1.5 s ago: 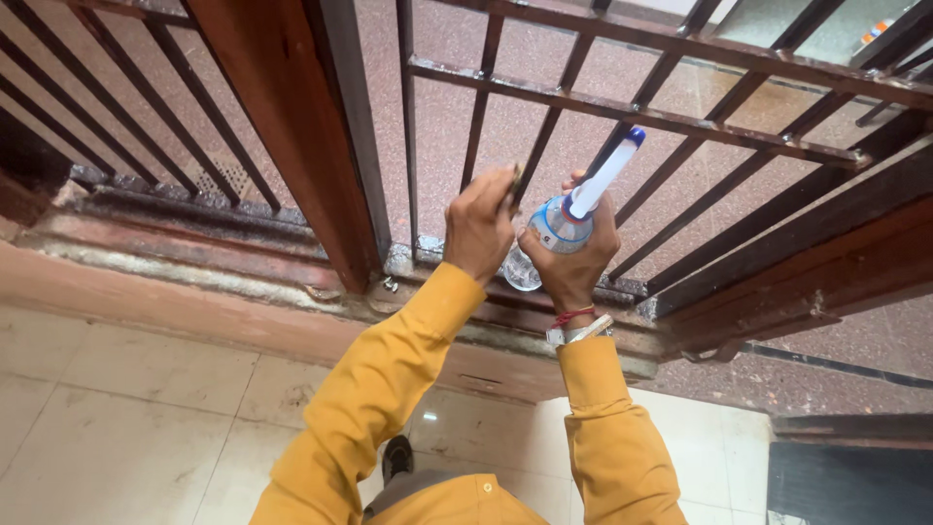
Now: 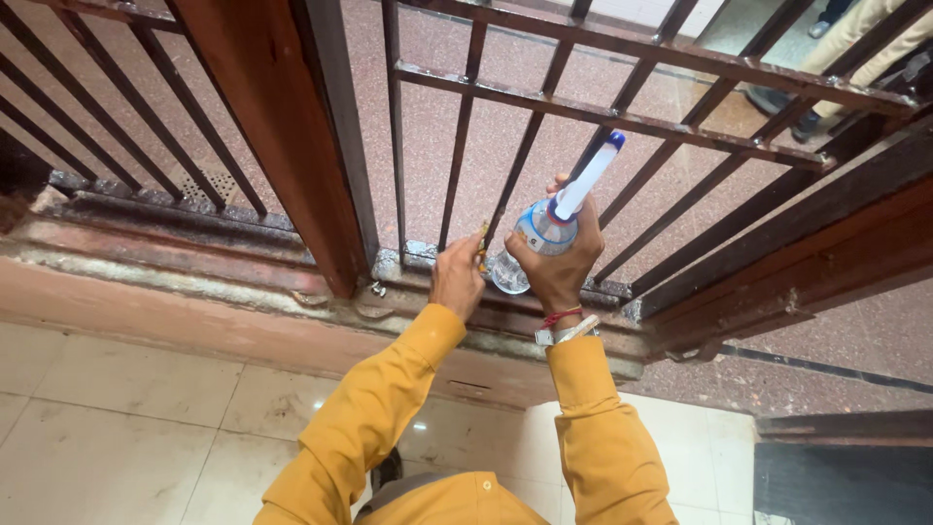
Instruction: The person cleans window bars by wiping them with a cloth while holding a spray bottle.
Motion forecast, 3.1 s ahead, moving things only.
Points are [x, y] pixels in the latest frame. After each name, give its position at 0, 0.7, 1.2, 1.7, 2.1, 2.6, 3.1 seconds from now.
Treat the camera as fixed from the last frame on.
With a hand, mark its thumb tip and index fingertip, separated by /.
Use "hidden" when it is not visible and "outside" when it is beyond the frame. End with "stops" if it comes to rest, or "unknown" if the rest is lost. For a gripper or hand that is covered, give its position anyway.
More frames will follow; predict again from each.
clear spray bottle with white and blue nozzle: [548, 227] [554, 235] [578, 254] [564, 300] [548, 311] [530, 306] [514, 310]
small yellow cloth: [483, 245] [489, 206] [508, 219] [488, 278] [483, 245] [477, 200] [434, 192]
left hand: [469, 251]/[476, 230] [481, 227]/[493, 199] [501, 249]/[508, 239] [468, 300]/[486, 280] [478, 268]/[480, 250] [477, 220]/[476, 198] [429, 212]/[422, 192]
right hand: [511, 228]/[557, 180] [520, 239]/[564, 183] [539, 260]/[584, 210] [532, 304]/[576, 251] [534, 311]/[540, 271] [511, 294]/[536, 234] [497, 290]/[504, 258]

